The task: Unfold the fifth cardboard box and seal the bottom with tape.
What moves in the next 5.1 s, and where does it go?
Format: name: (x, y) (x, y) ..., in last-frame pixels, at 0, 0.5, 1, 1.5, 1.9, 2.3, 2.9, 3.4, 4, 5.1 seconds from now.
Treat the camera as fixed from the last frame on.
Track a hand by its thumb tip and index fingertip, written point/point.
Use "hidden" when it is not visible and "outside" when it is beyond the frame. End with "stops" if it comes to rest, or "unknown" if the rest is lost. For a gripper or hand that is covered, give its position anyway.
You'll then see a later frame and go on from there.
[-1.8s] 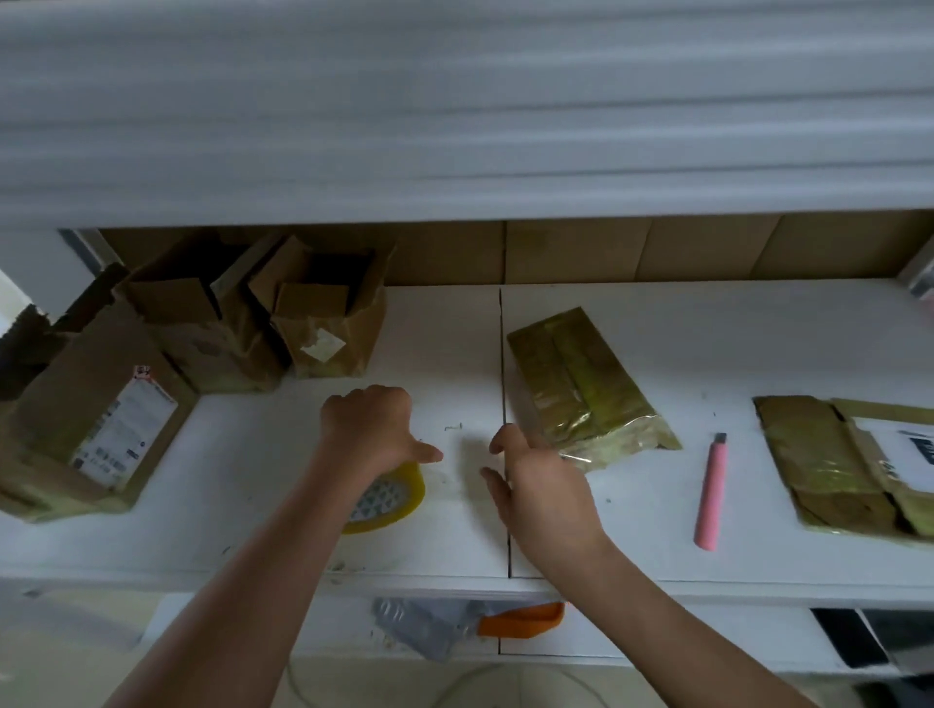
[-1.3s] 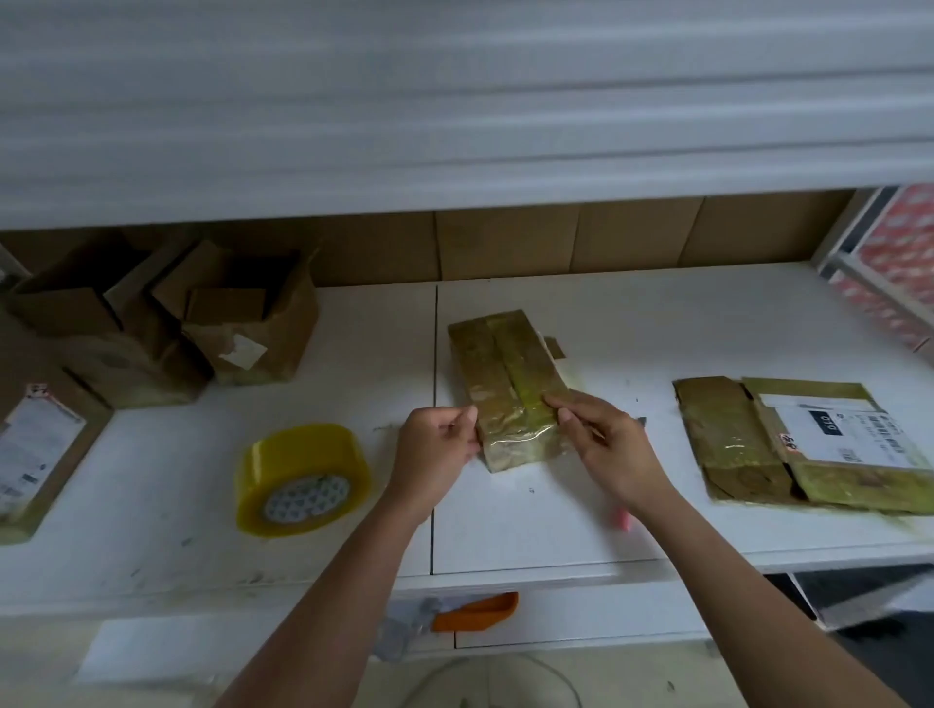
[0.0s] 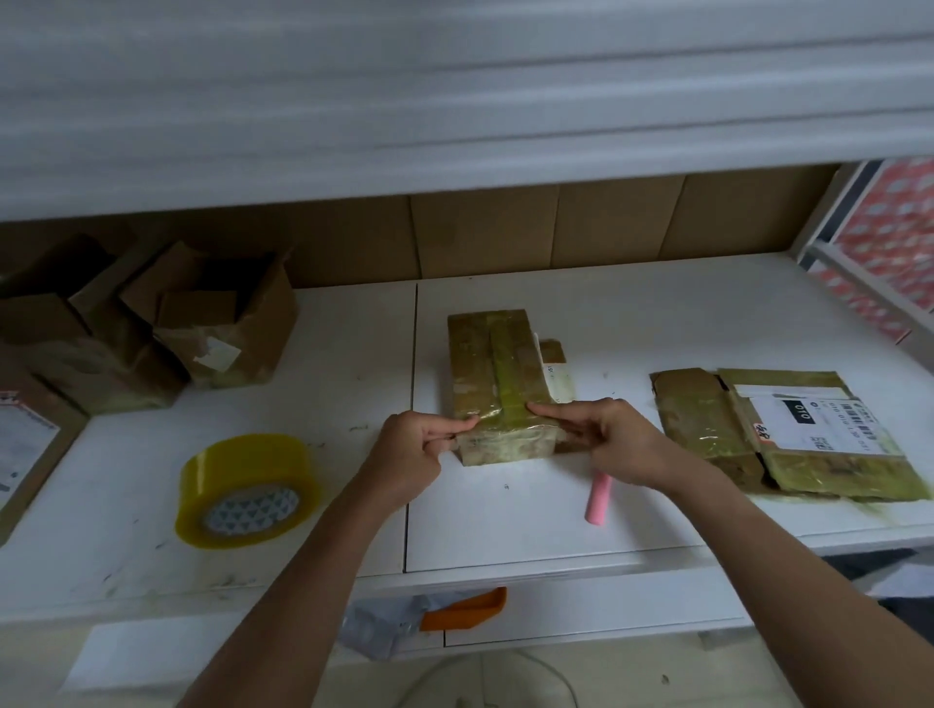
small taped cardboard box: (501, 385) (498, 386) (498, 385) (500, 386) (500, 387) (500, 386) (498, 384) (490, 380) (467, 399) (478, 387)
left hand: (441, 443)/(472, 420) (471, 446)/(469, 417) (470, 439)/(471, 418) (474, 439)/(470, 417) (477, 441)/(469, 417) (475, 442)/(467, 419) (474, 441)/(463, 417) (474, 443)/(465, 416) (441, 390)/(429, 388) (466, 438)/(456, 395)
right hand: (600, 452)/(531, 409) (547, 436)/(529, 407) (546, 439)/(531, 404) (554, 440)/(529, 407) (566, 432)/(531, 407) (556, 457)/(530, 409) (604, 423)/(585, 370) (546, 425)/(542, 415) (551, 377)/(547, 384) (492, 459)/(502, 400)

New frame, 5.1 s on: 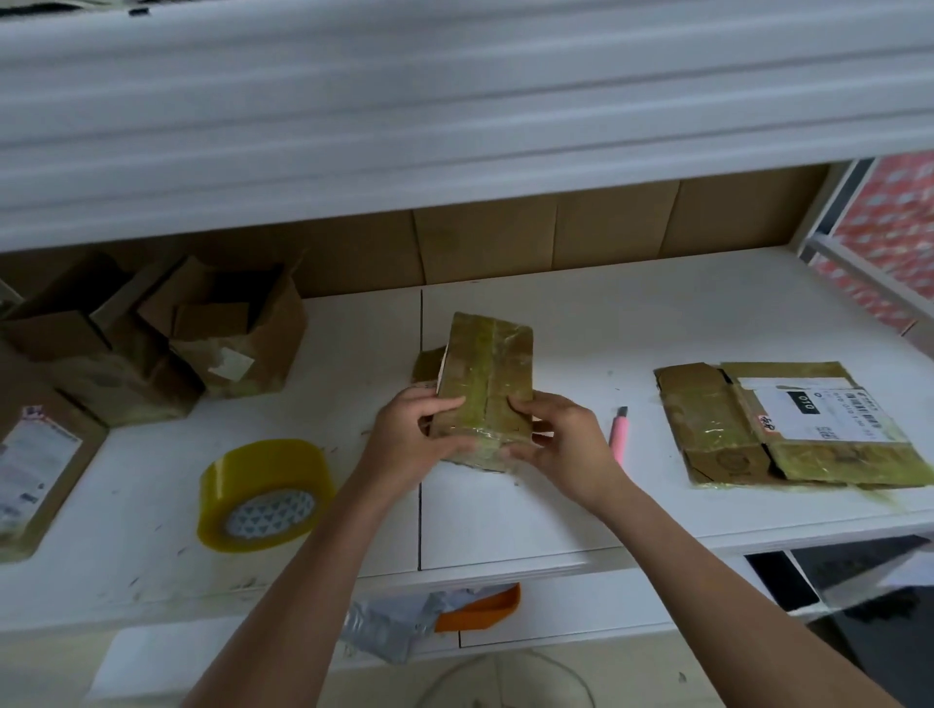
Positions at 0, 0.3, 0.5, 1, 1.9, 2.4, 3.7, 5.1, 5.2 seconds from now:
yellow packing tape roll: (267, 495) (267, 495) (267, 495) (267, 495) (267, 495) (267, 495) (266, 502) (379, 449) (380, 448)
left hand: (475, 439)/(464, 397) (465, 443)/(465, 416) (450, 439)/(463, 422) (454, 442)/(461, 422) (463, 447)/(463, 421) (469, 455)/(462, 429) (292, 449)/(280, 455) (465, 418)/(419, 421) (462, 423)/(419, 420)
right hand: (501, 458)/(508, 401) (522, 447)/(519, 402) (526, 443)/(513, 400) (520, 444)/(512, 405) (527, 449)/(512, 406) (524, 444)/(508, 409) (386, 480)/(370, 490) (555, 416)/(561, 424) (554, 419)/(559, 425)

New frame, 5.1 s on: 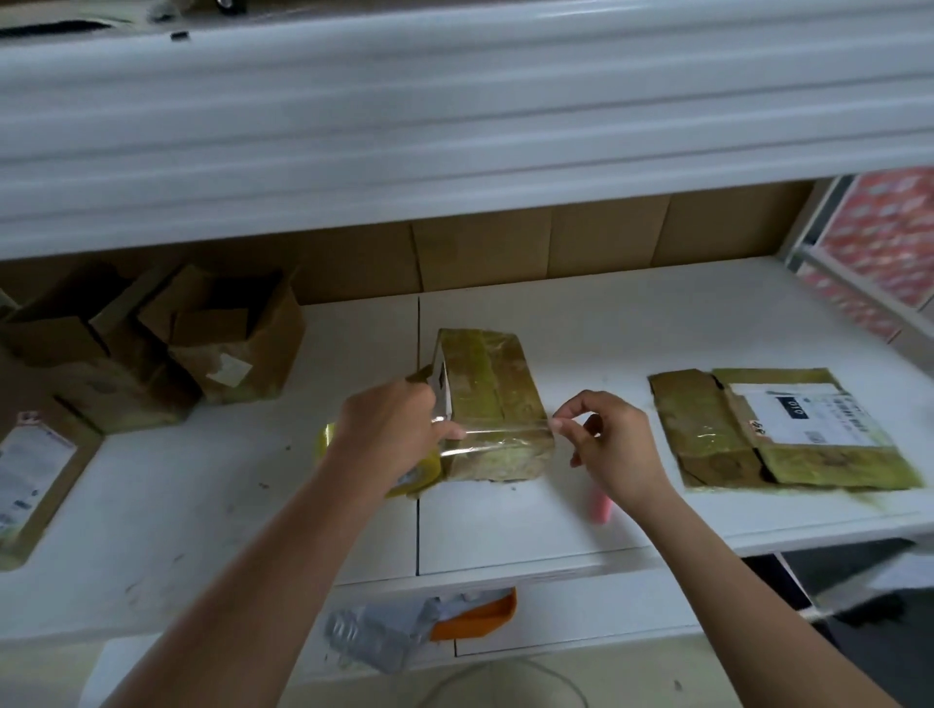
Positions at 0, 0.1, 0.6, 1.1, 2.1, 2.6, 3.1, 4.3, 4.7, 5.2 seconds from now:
yellow packing tape roll: (379, 453) (380, 452) (373, 469) (372, 470) (397, 480) (372, 500) (367, 500) (364, 503) (359, 504) (354, 505)
pink utility knife: (606, 482) (606, 482) (606, 482) (606, 482) (606, 482) (606, 482) (593, 482) (595, 449) (494, 469) (497, 478)
left hand: (464, 422)/(419, 425) (462, 427)/(419, 424) (449, 442)/(407, 435) (449, 440)/(405, 438) (417, 424)/(395, 449) (415, 434)/(418, 436) (420, 430)/(414, 434) (417, 429)/(408, 442) (397, 432)/(407, 447) (399, 430)/(403, 447)
right hand: (553, 420)/(559, 428) (552, 423)/(556, 429) (536, 435)/(554, 429) (499, 445)/(496, 412) (499, 433)/(479, 418) (488, 434)/(482, 423) (614, 457)/(604, 449) (584, 427)/(593, 429) (460, 453)/(453, 445) (456, 474)/(458, 489)

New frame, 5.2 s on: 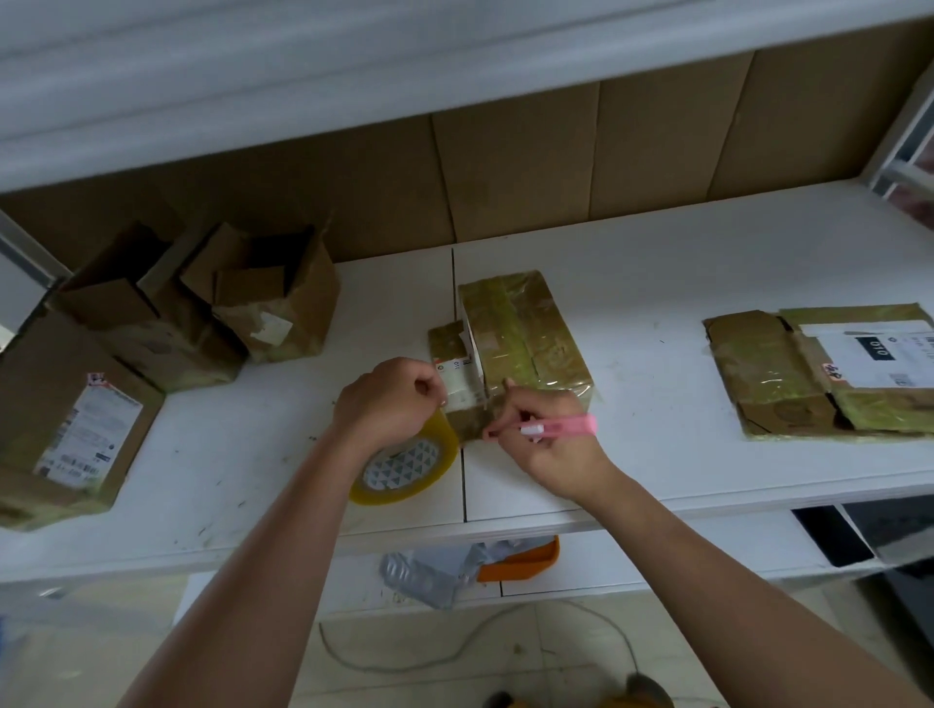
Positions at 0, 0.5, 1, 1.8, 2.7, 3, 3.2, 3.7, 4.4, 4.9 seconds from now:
yellow packing tape roll: (400, 455) (398, 454) (384, 451) (399, 453) (344, 457) (274, 481) (237, 481) (271, 464) (279, 458) (279, 458)
pink utility knife: (543, 428) (567, 390) (558, 380) (632, 421) stops
left hand: (440, 382)/(445, 399) (441, 379)/(446, 401) (422, 377)/(429, 399) (446, 383)/(447, 399) (318, 418)/(313, 375) (264, 458)/(261, 430) (280, 447)/(263, 412) (292, 422)/(287, 397) (503, 370)/(495, 396) (483, 392)/(491, 399)
right hand: (500, 424)/(503, 439) (520, 380)/(514, 391) (518, 376)/(506, 382) (652, 412)/(634, 368) (408, 414)/(410, 430) (339, 427)/(360, 446) (335, 428)/(363, 445) (361, 422)/(367, 374) (547, 367)/(541, 357) (539, 379)/(533, 365)

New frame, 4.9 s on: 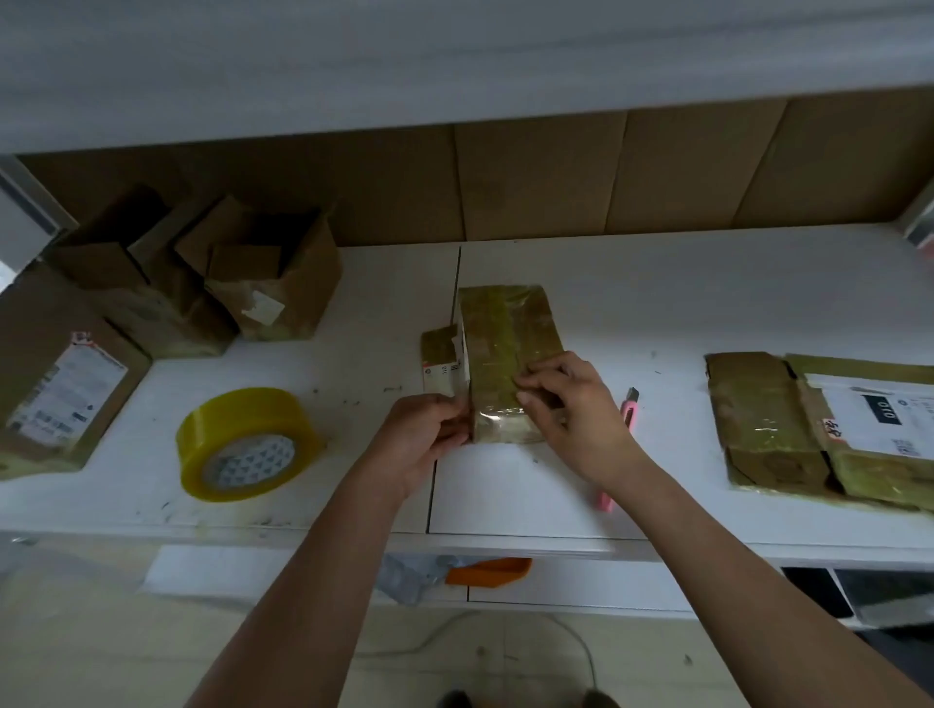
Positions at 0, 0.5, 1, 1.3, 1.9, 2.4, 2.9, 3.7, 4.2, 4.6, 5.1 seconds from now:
small taped cardboard box: (511, 362) (507, 362) (506, 361) (508, 363) (510, 364) (508, 363) (508, 361) (508, 361) (517, 360) (522, 332) (521, 335)
left hand: (464, 402)/(471, 410) (464, 397)/(459, 403) (499, 416)/(496, 390) (490, 422)/(494, 384) (458, 417)/(499, 396) (489, 433)/(496, 386) (495, 423)/(500, 385) (497, 410)/(492, 390) (461, 403)/(447, 360) (496, 380)/(494, 349) (478, 341)/(477, 320)
right hand: (522, 397)/(519, 381) (524, 425)/(512, 383) (508, 427)/(513, 384) (542, 420)/(525, 384) (586, 413)/(530, 401) (560, 423)/(534, 397) (544, 420)/(533, 399) (508, 409)/(530, 411) (572, 381)/(561, 346) (556, 388)/(572, 329) (548, 359)/(547, 317)

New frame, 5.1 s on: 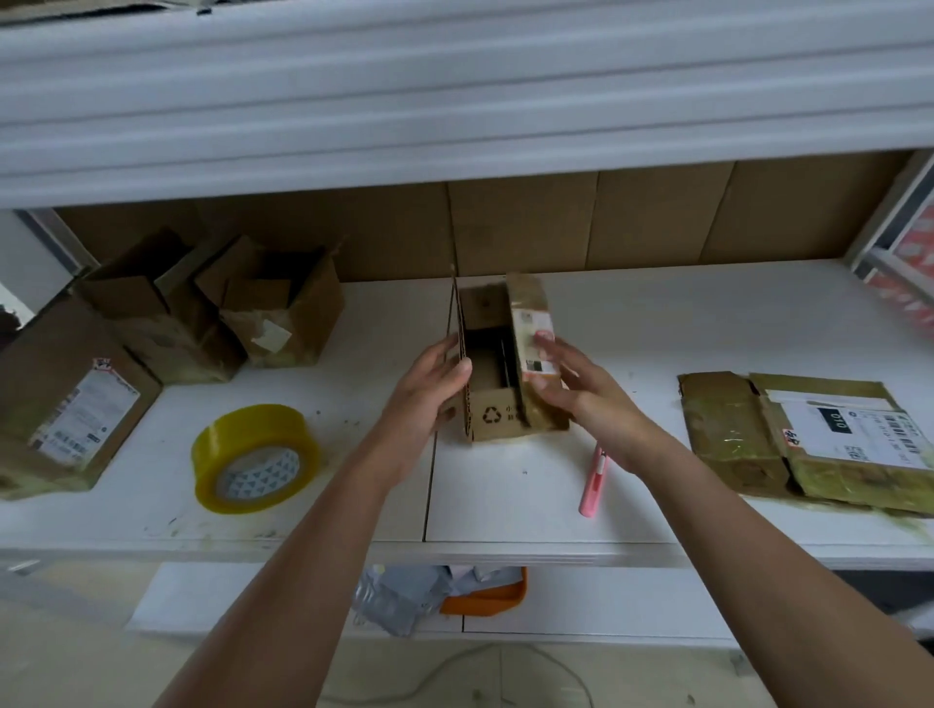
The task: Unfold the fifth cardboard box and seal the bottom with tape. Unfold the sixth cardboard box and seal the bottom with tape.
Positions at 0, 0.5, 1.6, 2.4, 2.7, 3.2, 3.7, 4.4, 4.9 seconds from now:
small taped cardboard box: (509, 358) (489, 327) (177, 398) (178, 409) (167, 410) stops
flattened cardboard box with white label: (817, 439) (817, 439) (817, 439) (817, 439) (817, 439) (817, 439) (817, 439) (789, 420) (592, 353)
left hand: (470, 357)/(469, 342) (442, 368)/(443, 329) outside/(21, 435) (26, 478)/(17, 413) (132, 425)/(133, 365) (407, 414)/(410, 353) (647, 443)/(639, 391) (617, 423)/(611, 380) (491, 385)/(483, 335)
right hand: (533, 375)/(531, 339) (522, 371)/(532, 328) (107, 443)/(138, 416) (122, 455)/(149, 379) (220, 428)/(216, 352) (476, 438)/(499, 372) (719, 474)/(729, 410) (794, 442)/(751, 425) (580, 339)/(565, 305)

